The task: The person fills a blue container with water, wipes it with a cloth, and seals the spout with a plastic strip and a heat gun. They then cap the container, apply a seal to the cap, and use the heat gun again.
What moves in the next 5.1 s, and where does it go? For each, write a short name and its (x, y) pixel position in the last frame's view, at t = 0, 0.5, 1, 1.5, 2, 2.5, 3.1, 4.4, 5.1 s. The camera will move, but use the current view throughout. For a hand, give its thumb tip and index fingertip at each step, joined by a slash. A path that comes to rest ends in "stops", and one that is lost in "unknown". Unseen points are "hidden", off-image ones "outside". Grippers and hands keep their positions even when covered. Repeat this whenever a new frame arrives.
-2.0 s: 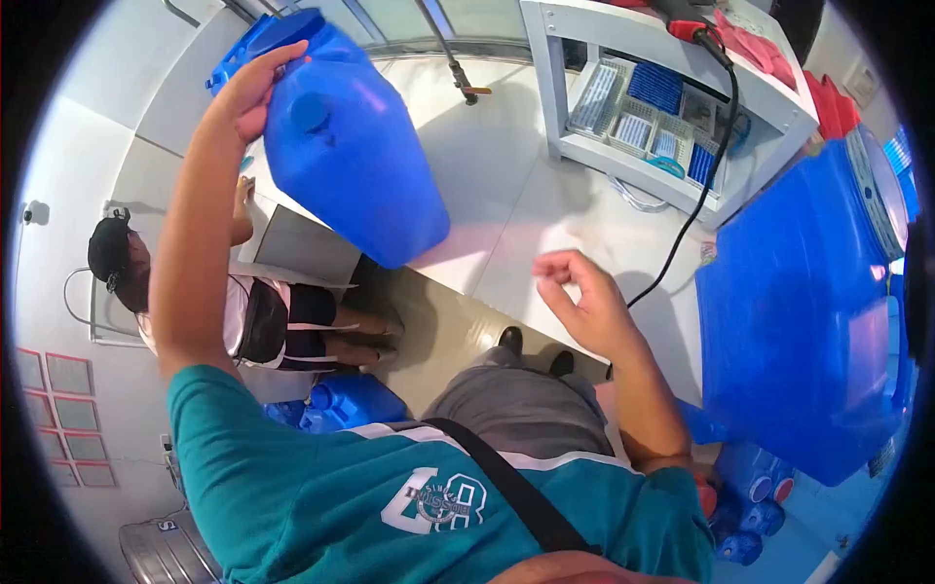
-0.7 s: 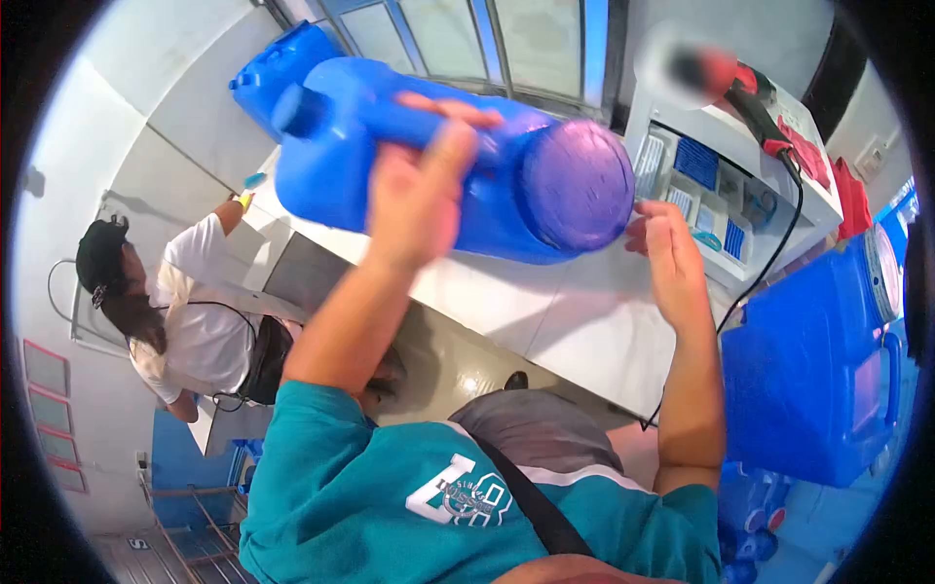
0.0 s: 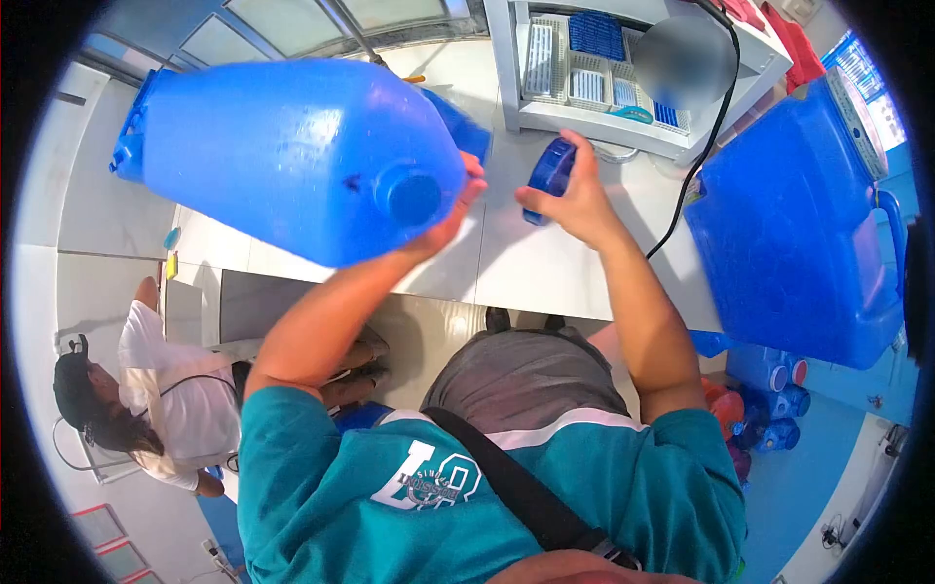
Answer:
blue water container with white logo: (310, 158) (243, 93) (299, 127) (288, 123) (302, 125) stops
round blue screw lid: (549, 180) (572, 188) (469, 141) (437, 88) (453, 162) (505, 218) stops
left hand: (483, 184)/(477, 171) (388, 137)/(381, 108) (216, 19)/(233, 28) (332, 199)/(223, 212) (342, 203)/(280, 203) (444, 204)/(399, 162) (413, 197)/(403, 182) (426, 200)/(424, 172) (456, 208)/(436, 202)
right hand: (519, 196)/(568, 135) (548, 218)/(597, 146) (470, 143)/(476, 119) (431, 86)/(446, 82) (474, 190)/(469, 151) (558, 108)/(564, 92) (592, 75)/(601, 69) (476, 191)/(457, 187) (493, 185)/(493, 186)

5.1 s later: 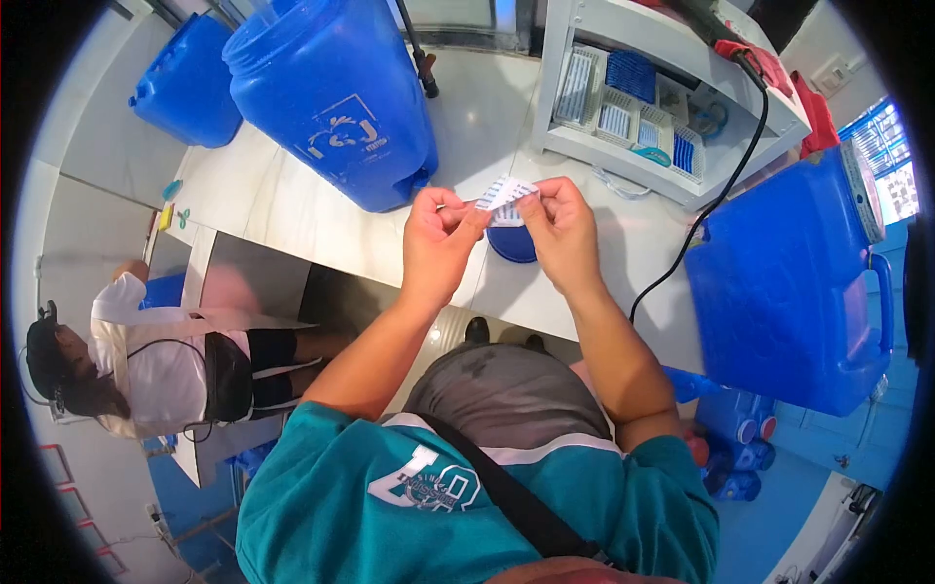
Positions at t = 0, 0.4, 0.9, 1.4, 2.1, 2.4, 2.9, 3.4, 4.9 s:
red and black heat gun: (698, 18) (698, 18) (692, 16) (759, 5) (699, 171) (624, 190) (554, 210) (545, 217) outside
small printed plastic shrink seal: (504, 200) (482, 233) (418, 192) (415, 194) (427, 184) (428, 182) (424, 184) (424, 183) (416, 181)
left hand: (482, 212)/(462, 202) (466, 231)/(472, 231) (415, 190)/(405, 198) (414, 195)/(406, 197) (446, 209)/(400, 187) (442, 182)/(405, 171) (429, 196)/(413, 179) (429, 206)/(413, 178) (230, 99)/(217, 89)
right hand: (522, 196)/(521, 197) (483, 244)/(486, 239) outside outside/(726, 1) (687, 272)/(669, 195) (622, 260)/(615, 226) (562, 270)/(553, 245) (562, 272)/(549, 250) outside

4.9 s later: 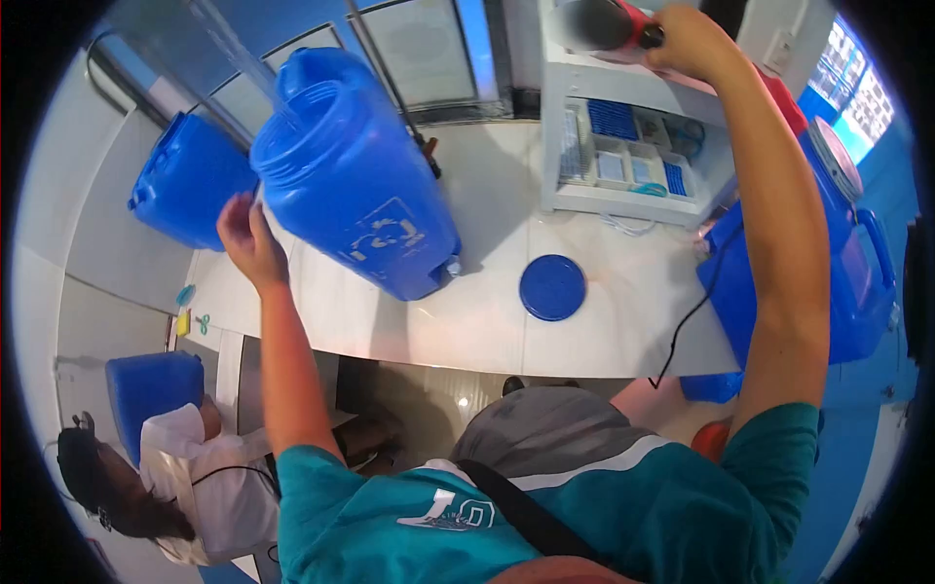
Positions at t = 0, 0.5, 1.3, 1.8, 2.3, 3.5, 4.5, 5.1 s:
blue water container with white logo: (355, 178) (354, 171) (350, 222) (435, 255) (373, 202) stops
red and black heat gun: (614, 25) (644, 52) stops
small printed plastic shrink seal: hidden hidden hidden hidden hidden (615, 265) (580, 298) (558, 280)
left hand: (254, 207)/(238, 197) (305, 77)/(311, 46) (251, 187)/(227, 169) (417, 269)/(352, 187) (370, 183)/(299, 139) (352, 363)/(337, 358) (560, 281)/(578, 262) (552, 284)/(537, 273)
right hand: (647, 40)/(650, 19) (426, 140)/(423, 122) (440, 308)/(446, 252) (463, 186)/(461, 175) (646, 152)/(645, 152) (628, 264)/(623, 255) (586, 299)/(587, 302) (579, 275)/(572, 275)

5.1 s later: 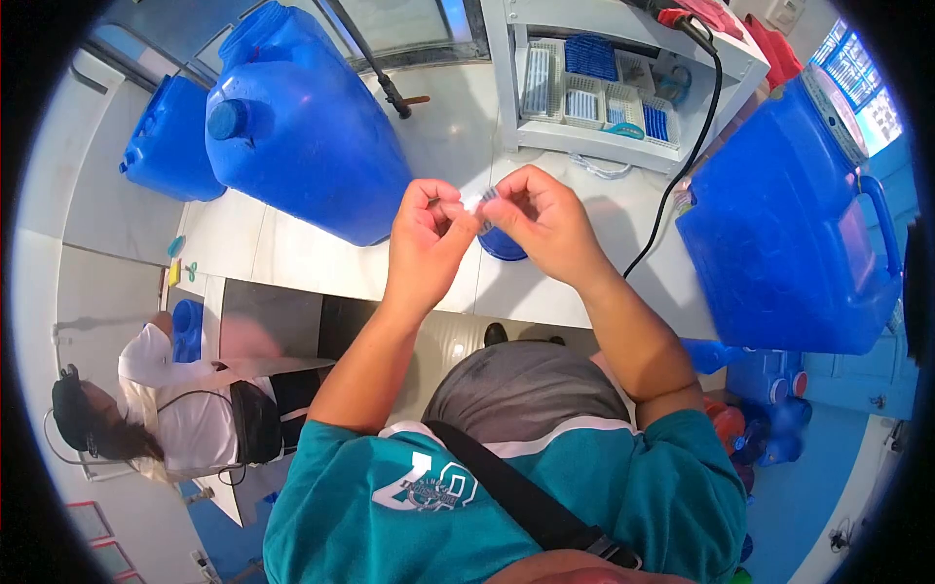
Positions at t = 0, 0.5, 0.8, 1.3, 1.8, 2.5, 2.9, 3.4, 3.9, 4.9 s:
blue water container with white logo: (310, 128) (310, 128) (310, 128) (310, 128) (310, 128) (310, 128) (310, 128) (310, 128) (310, 128) (270, 139)
red and black heat gun: (660, 10) (660, 10) outside outside (729, 19) (459, 92) (454, 69) (503, 85) (492, 77) outside
small printed plastic shrink seal: (479, 206) (432, 182) (188, 154) (225, 119) (236, 116) (230, 119) (228, 118) (225, 123) (224, 120) (159, 173)
left hand: (472, 211)/(457, 199) (424, 187)/(426, 173) (179, 163)/(170, 160) (225, 126)/(201, 98) (240, 134)/(221, 97) (232, 142)/(218, 85) (227, 127)/(198, 87) (246, 140)/(221, 78) (232, 121)/(208, 91) (202, 121)/(222, 83)
right hand: (496, 200)/(495, 202) (447, 192)/(455, 188) outside outside (709, 125)/(645, 20) (488, 194)/(455, 149) (483, 168)/(452, 130) (531, 179)/(500, 140) (518, 175)/(489, 141) outside

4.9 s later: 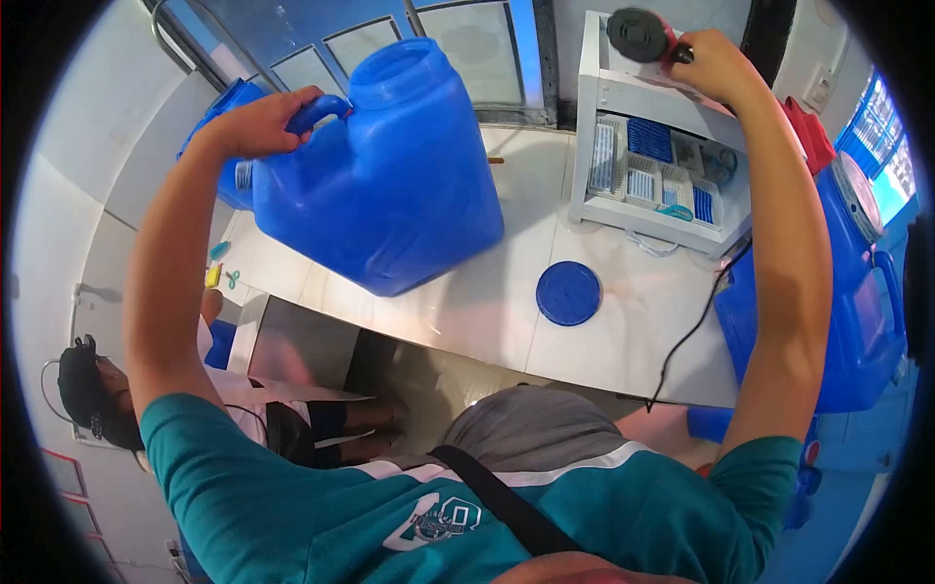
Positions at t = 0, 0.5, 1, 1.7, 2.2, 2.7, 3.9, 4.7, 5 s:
red and black heat gun: (646, 38) (659, 60) stops
left hand: (300, 136)/(325, 104) (294, 119)/(264, 104) (434, 266)/(377, 230) (422, 250)/(387, 212) (443, 263)/(403, 242) (505, 324)/(503, 292) (505, 307)/(500, 279) (286, 133)/(280, 121) (364, 70)/(360, 52)
right hand: (669, 66)/(679, 52) (587, 61)/(588, 16) (468, 196)/(465, 197) (495, 114)/(477, 124) (584, 268)/(588, 273) (601, 334)/(611, 328) (592, 336)/(609, 332) (594, 338)/(599, 307) (533, 234)/(532, 209)

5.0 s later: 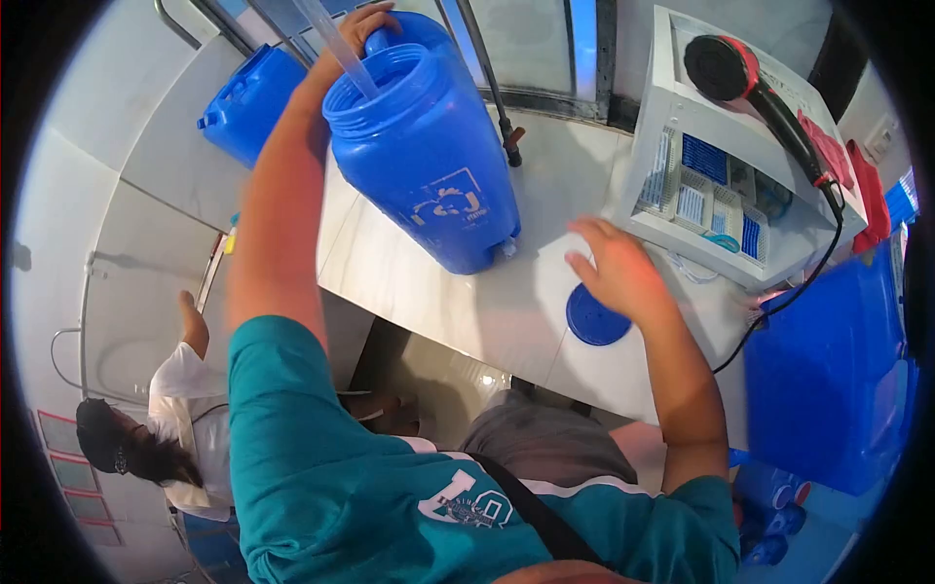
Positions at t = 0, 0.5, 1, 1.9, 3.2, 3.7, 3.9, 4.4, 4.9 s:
blue water container with white logo: (424, 149) (436, 157) (428, 153) (446, 159) (447, 164) (429, 162) (438, 173) stops
large clear plastic seal band: (692, 270) (692, 270) (692, 270) (692, 270) (692, 270) (692, 270) (692, 270) (688, 271) (532, 385)
left hand: (398, 46)/(395, 25) (410, 40)/(386, 36) (399, 40)/(399, 20) (431, 31)/(420, 20) (402, 61)/(399, 33) (371, 82)/(383, 66) (391, 143)/(408, 130) (489, 331)/(463, 303) (532, 412)/(530, 358)
right hand: (575, 256)/(577, 226) (522, 148)/(529, 150) (517, 169)/(518, 151) (777, 139)/(792, 126) (514, 144)/(510, 127) (646, 354)/(644, 331) (642, 358)/(647, 333) (684, 290)/(702, 271) (530, 410)/(527, 396)

